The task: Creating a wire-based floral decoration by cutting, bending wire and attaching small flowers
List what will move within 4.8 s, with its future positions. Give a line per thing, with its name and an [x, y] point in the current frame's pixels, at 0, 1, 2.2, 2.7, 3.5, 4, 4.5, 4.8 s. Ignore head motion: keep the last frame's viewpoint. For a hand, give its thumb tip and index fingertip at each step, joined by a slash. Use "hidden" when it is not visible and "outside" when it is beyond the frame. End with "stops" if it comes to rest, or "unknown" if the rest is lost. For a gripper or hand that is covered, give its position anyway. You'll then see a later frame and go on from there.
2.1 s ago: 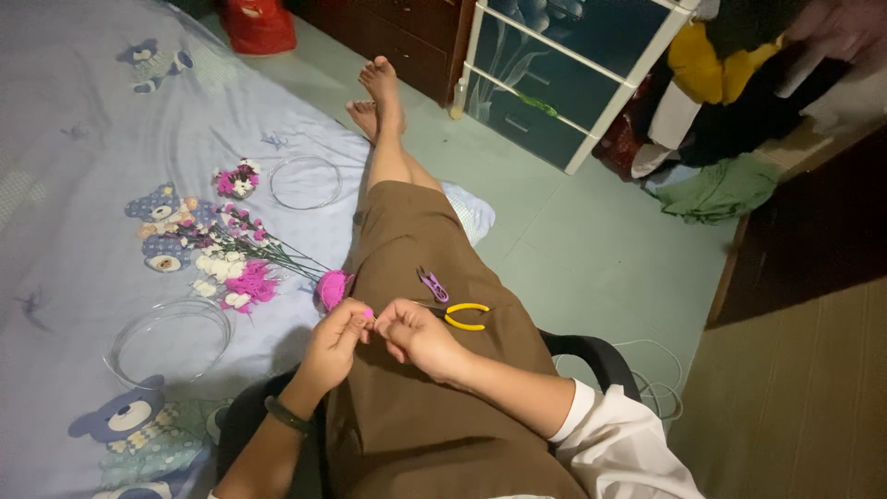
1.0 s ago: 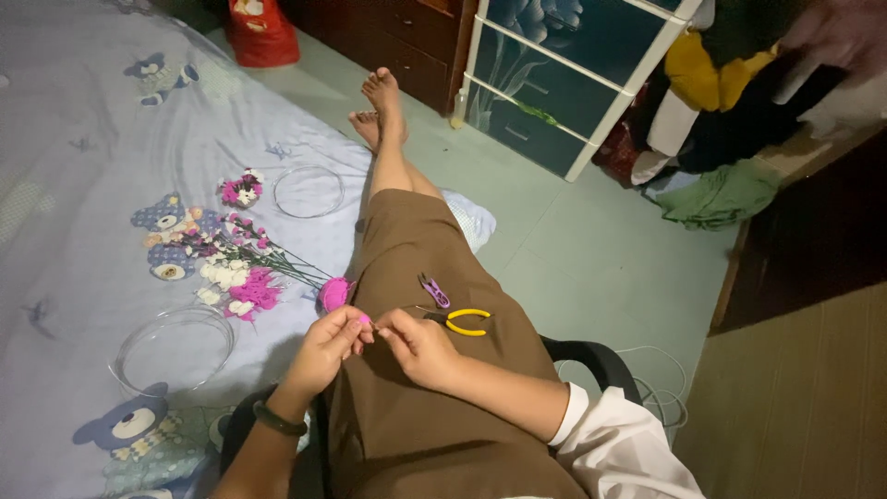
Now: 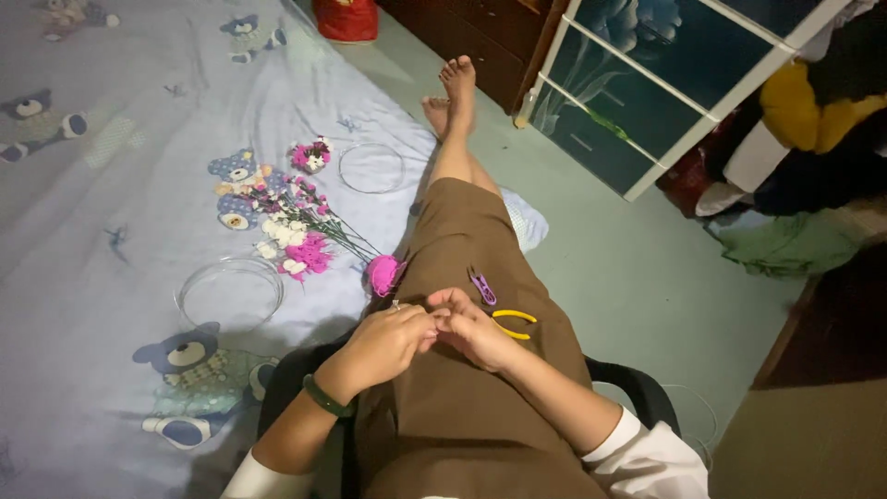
small pink yarn flower on a wire stem: hidden hidden [428, 310] [431, 311] [427, 317] [436, 324] [437, 332] [439, 331]
yellow-handled pliers: [504, 322] [504, 322] [486, 314] [514, 305] [472, 312] [464, 319] [465, 327] [466, 329]
left hand: [421, 335]/[430, 329] [465, 394]/[472, 386] [417, 309]/[426, 322] [418, 308]/[428, 322] [414, 309]/[418, 324] [422, 318]/[427, 335] [426, 326]/[431, 342] [428, 327]/[432, 344]
right hand: [444, 319]/[431, 299] [491, 383]/[499, 391] [493, 328]/[497, 320] [529, 320]/[525, 313] [462, 326]/[486, 338] [458, 340]/[480, 349] [458, 348]/[479, 355] [459, 350]/[483, 358]

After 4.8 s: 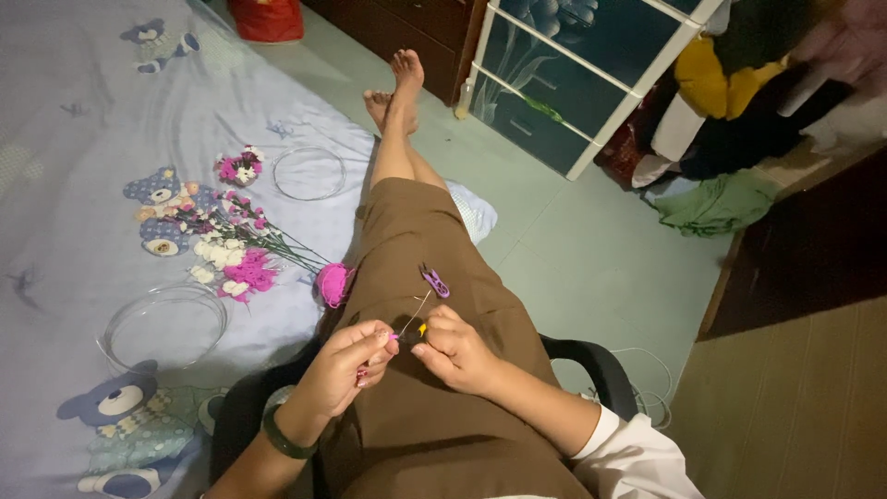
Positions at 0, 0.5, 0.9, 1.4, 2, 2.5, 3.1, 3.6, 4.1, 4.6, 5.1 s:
small pink yarn flower on a wire stem: [394, 335] [396, 338] [399, 330] [399, 335] [398, 329] [396, 320] [401, 339] [399, 328] [405, 331] [405, 366] [391, 322]
yellow-handled pliers: [420, 330] [421, 335] [421, 323] [424, 328] [426, 319] [425, 320] [431, 331] [431, 325] [431, 335] [442, 339] [426, 325]
left hand: [382, 333]/[389, 349] [383, 335]/[389, 352] [389, 333]/[394, 338] [392, 338]/[393, 337] [390, 329]/[400, 341] [396, 334]/[395, 323] [393, 339]/[395, 342] [397, 341]/[397, 331] [397, 347]/[397, 340] [396, 355]/[396, 368] [389, 339]/[386, 327]
right hand: [416, 351]/[441, 355] [419, 353]/[444, 357] [417, 344]/[432, 352] [420, 342]/[435, 352] [422, 343]/[435, 351] [422, 337]/[436, 352] [432, 340]/[453, 352] [431, 344]/[439, 356] [432, 345]/[456, 361] [440, 358]/[468, 350] [426, 342]/[445, 355]

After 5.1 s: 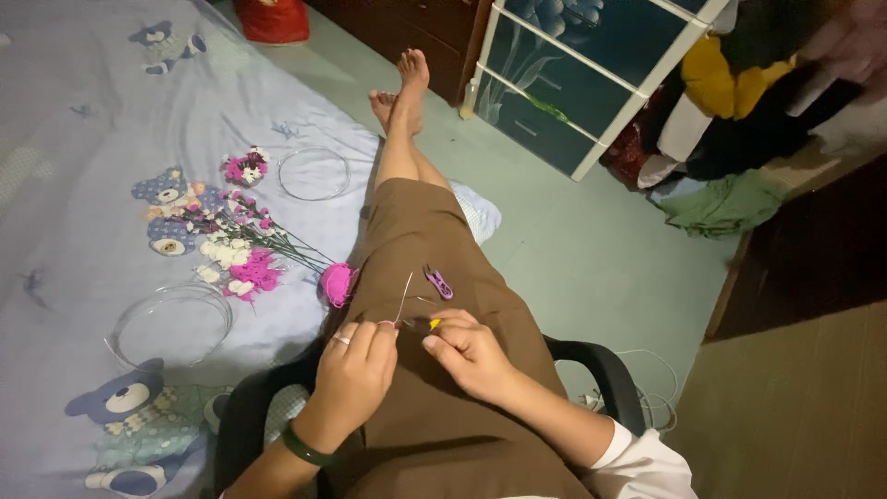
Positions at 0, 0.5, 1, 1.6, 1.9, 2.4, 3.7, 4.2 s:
small pink yarn flower on a wire stem: [395, 322] [396, 324] [408, 323] [398, 353] [406, 342] [392, 327] [396, 336] [399, 341]
yellow-handled pliers: [430, 326] [428, 329] [423, 331] [420, 346] [436, 335] [427, 336] [422, 342] [419, 347]
left hand: [393, 339]/[390, 327] [401, 338]/[398, 326] [401, 340]/[398, 334] [387, 341]/[383, 356] [392, 338]/[392, 354] [395, 339]/[392, 331] [400, 349]/[397, 339] [393, 346]/[393, 350]
right hand: [430, 342]/[448, 356] [428, 341]/[434, 356] [431, 341]/[451, 359] [432, 354]/[454, 374] [438, 344]/[455, 365] [430, 352]/[433, 365] [432, 348]/[437, 375] [431, 352]/[456, 375]

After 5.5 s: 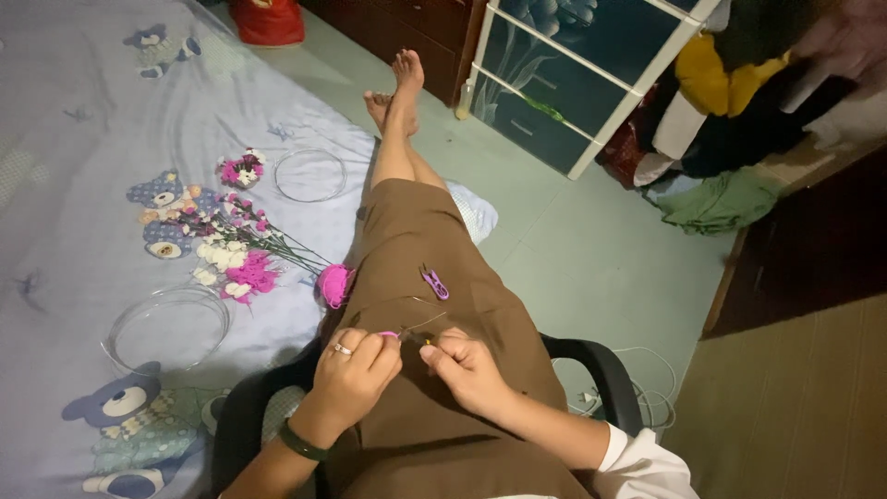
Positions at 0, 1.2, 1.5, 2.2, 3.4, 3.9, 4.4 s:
yellow-handled pliers: [423, 344] [421, 341] [418, 344] [441, 317] [422, 339] [423, 341] [439, 322]
left hand: [398, 349]/[394, 338] [399, 350]/[396, 341] [390, 344]/[387, 347] [384, 335]/[389, 341] [396, 346]/[393, 341] [395, 344]/[394, 342] [390, 341]/[388, 347]
right hand: [426, 352]/[439, 375] [429, 350]/[445, 375] [429, 352]/[453, 372] [449, 332]/[447, 347] [432, 348]/[456, 365] [437, 346]/[453, 370] [449, 330]/[465, 355]

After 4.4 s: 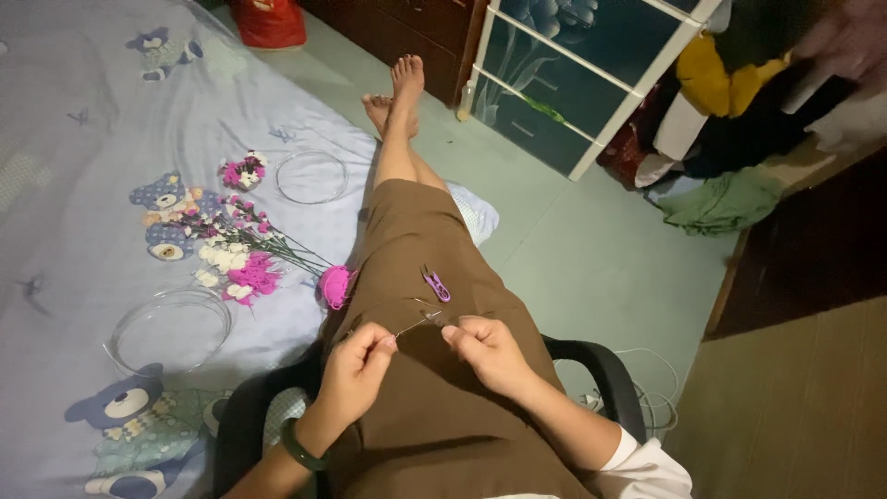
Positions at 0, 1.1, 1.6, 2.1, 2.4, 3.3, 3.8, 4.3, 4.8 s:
small pink yarn flower on a wire stem: [395, 337] [394, 348] [398, 349] [400, 350] [399, 348] [366, 324] [368, 321] [362, 327] [371, 332]
yellow-handled pliers: [441, 323] [415, 333] [413, 339] [414, 342] [421, 344] [455, 273] [448, 281] stops
short piece of thin wire: [421, 301] [421, 301] [421, 301] [421, 301] [421, 301] [421, 301] [411, 309] [399, 318] [387, 327]
left hand: [391, 341]/[389, 348] [383, 339]/[376, 350] [387, 340]/[379, 354] [389, 340]/[382, 354] [387, 339]/[383, 354] [356, 318]/[355, 329] [357, 317]/[353, 326] [345, 317]/[345, 335] [353, 323]/[353, 339]
right hand: [450, 331]/[466, 356] [431, 354]/[442, 368] [431, 352]/[459, 367] [432, 354]/[462, 367] [435, 354]/[458, 373] [453, 284]/[459, 284] [429, 305]/[429, 299] [397, 319]/[395, 311] [399, 336]/[396, 326]

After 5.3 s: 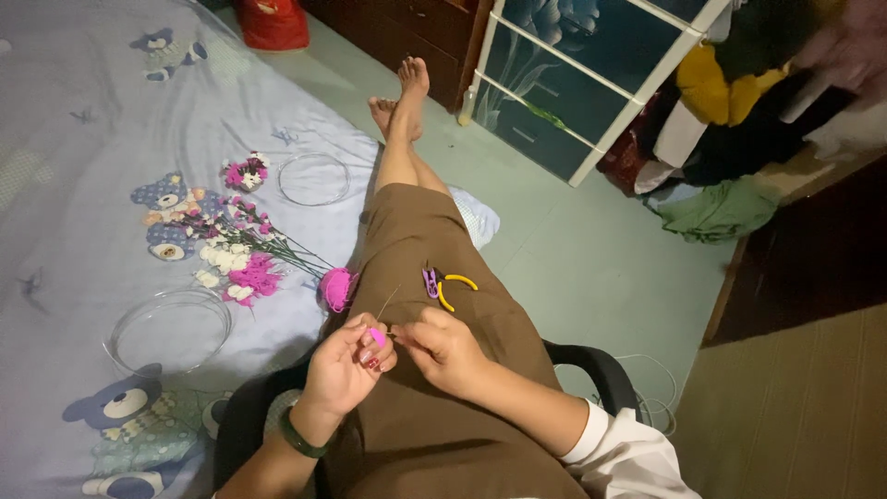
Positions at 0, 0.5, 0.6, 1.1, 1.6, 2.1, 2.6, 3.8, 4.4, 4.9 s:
small pink yarn flower on a wire stem: [377, 335] [380, 339] [381, 340] [393, 347] [392, 343] [383, 329] [387, 326] [399, 343] [398, 349] [418, 350]
left hand: [359, 327]/[357, 341] [363, 327]/[362, 343] [366, 328]/[365, 345] [372, 334]/[376, 351] [369, 339]/[382, 345] [361, 327]/[374, 333] [368, 329]/[379, 327] [349, 316]/[369, 310] [403, 353]/[405, 324] [409, 358]/[407, 345]
right hand: [404, 344]/[397, 332] [408, 348]/[396, 339] [409, 348]/[397, 340] [414, 349]/[407, 348] [405, 354]/[397, 332] [397, 349]/[393, 336] [400, 341]/[398, 341] [427, 347]/[412, 339] [428, 347]/[415, 343] [435, 343]/[424, 346]

